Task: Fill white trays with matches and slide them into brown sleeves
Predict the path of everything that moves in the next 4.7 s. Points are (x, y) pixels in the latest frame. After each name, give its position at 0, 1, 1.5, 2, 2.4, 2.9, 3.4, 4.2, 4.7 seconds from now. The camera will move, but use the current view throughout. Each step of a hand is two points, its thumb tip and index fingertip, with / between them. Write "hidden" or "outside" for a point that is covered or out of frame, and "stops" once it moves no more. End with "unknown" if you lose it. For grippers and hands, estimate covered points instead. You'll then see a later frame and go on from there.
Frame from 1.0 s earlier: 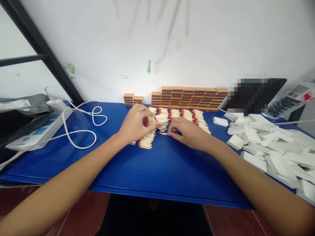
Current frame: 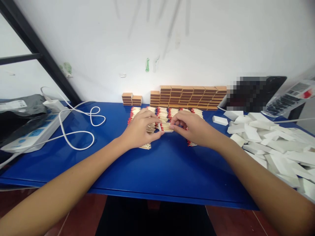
white tray filled with matches: (166, 128) (159, 117) (159, 117) (159, 118) (162, 122) (166, 128) (166, 124) (167, 126) (165, 118)
red-tipped match: hidden hidden hidden (168, 134) (170, 127) hidden hidden hidden hidden
left hand: (164, 132)/(163, 125) (156, 121)/(154, 115) (156, 121)/(154, 115) (156, 122)/(154, 116) (159, 127)/(158, 120) (165, 132)/(164, 124) (164, 130)/(162, 122) (166, 131)/(166, 122) (163, 123)/(160, 117)
right hand: (171, 126)/(173, 128) (166, 132)/(169, 135) (163, 132)/(164, 134) (171, 132)/(174, 136) (171, 126)/(175, 130) (170, 127)/(172, 129) (172, 125)/(175, 128) (169, 124)/(171, 122) (174, 118)/(173, 116)

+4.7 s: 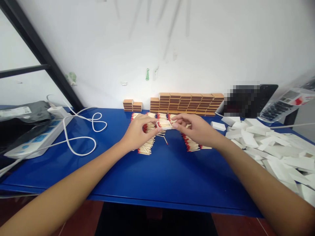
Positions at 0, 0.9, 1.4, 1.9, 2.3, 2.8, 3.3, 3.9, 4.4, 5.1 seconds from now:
white tray filled with matches: (165, 125) (168, 124) (172, 119) (172, 117) (174, 115) (171, 116) (170, 117) stops
brown matchbox sleeve: (155, 99) (155, 99) (154, 99) (151, 99) (149, 99) (153, 115) (154, 117) stops
left hand: (163, 130)/(160, 123) (156, 118)/(155, 114) (153, 100)/(149, 100) unknown
right hand: (173, 125)/(172, 123) (168, 130)/(171, 124) (171, 124)/(174, 119) (172, 123)/(175, 118) (173, 121)/(176, 116) (169, 123)/(175, 118) (168, 124)/(175, 118) stops

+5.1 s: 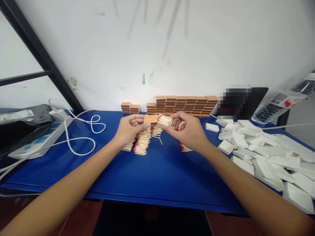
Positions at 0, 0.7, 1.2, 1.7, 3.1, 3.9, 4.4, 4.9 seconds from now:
brown matchbox sleeve: (151, 119) (151, 121) (151, 121) (153, 123) (155, 126) (133, 103) (135, 105) (135, 104)
left hand: (153, 125)/(147, 119) (152, 125)/(147, 119) (151, 125)/(147, 119) (154, 129)/(147, 121) (159, 135)/(156, 119) (138, 105)/(129, 105) (140, 108)/(131, 104) (139, 108)/(134, 103)
right hand: (163, 127)/(170, 122) (164, 130)/(169, 123) (164, 131)/(168, 124) (162, 131)/(166, 124) (158, 133)/(160, 128) (163, 129)/(163, 132) stops

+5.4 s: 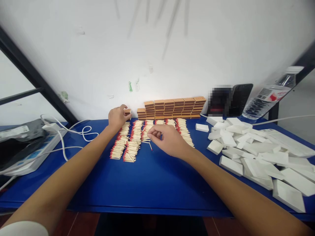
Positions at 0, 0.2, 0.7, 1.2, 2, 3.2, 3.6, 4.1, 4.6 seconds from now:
left hand: (130, 114)/(127, 108) (131, 114)/(126, 108) (130, 113)/(115, 105) (130, 113)/(111, 106) (130, 117)/(110, 108) (131, 114)/(111, 108) (130, 115)/(113, 108) (131, 113)/(111, 108) (124, 118)/(123, 113)
right hand: (151, 135)/(150, 139) (151, 135)/(150, 139) (152, 134)/(151, 138) (151, 134)/(151, 138) (151, 134)/(151, 138) (151, 136)/(151, 140) (152, 137)/(151, 141) (152, 136)/(152, 140) (169, 119)/(168, 122)

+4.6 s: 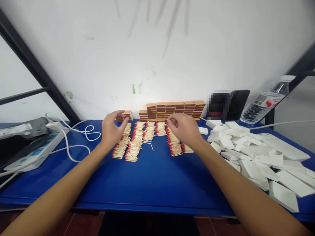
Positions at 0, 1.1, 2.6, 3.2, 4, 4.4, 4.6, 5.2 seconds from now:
white matchbox tray: (203, 130) (145, 134) (134, 125) (135, 127) (142, 135) (144, 141) (144, 137) (139, 131)
red-tipped match: (152, 147) (152, 147) (149, 148) (148, 148) (152, 134) hidden hidden hidden
left hand: (127, 118)/(126, 114) (146, 141)/(144, 133) (137, 129)/(133, 128) (138, 131)/(134, 128) (144, 140)/(140, 134) (148, 146)/(146, 138) (146, 143)/(143, 135) (142, 136)/(138, 130)
right hand: (170, 121)/(169, 124) (149, 137)/(153, 132) (151, 142)/(151, 146) (153, 146)/(154, 149) (156, 134)/(158, 136) (153, 140)/(152, 143) (157, 134)/(157, 137) (163, 137)/(164, 139)

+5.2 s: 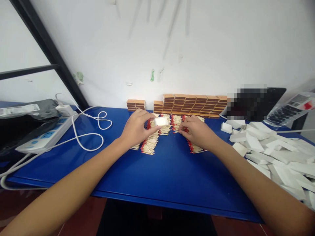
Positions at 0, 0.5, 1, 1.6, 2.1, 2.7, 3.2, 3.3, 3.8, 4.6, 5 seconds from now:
white matchbox tray: (161, 121) (162, 123) (167, 129) (164, 124) (164, 125) (165, 128) (167, 130) (168, 131) (169, 131) (165, 126) (168, 132)
red-tipped match: hidden (177, 134) (169, 128) hidden hidden hidden hidden hidden hidden hidden hidden
red-tipped match: hidden hidden hidden hidden hidden (176, 133) (173, 126) (168, 129) hidden hidden hidden
red-tipped match: hidden hidden hidden hidden hidden hidden hidden hidden hidden (176, 133) (169, 129)
left hand: (160, 127)/(156, 120) (161, 128)/(157, 122) (167, 138)/(163, 125) (163, 132)/(158, 122) (163, 132)/(159, 124) (164, 134)/(160, 125) (167, 137)/(163, 126) (169, 138)/(165, 127) (169, 138)/(166, 128) (164, 132)/(160, 125) (169, 138)/(165, 128)
right hand: (179, 130)/(180, 132) (179, 131)/(181, 134) (174, 127)/(174, 130) (181, 126)/(182, 128) (179, 131)/(181, 134) (179, 132)/(180, 134) (176, 126)/(177, 129) (174, 128)/(174, 131) (176, 126)/(176, 130) (179, 131)/(181, 134) (174, 129)/(175, 131)

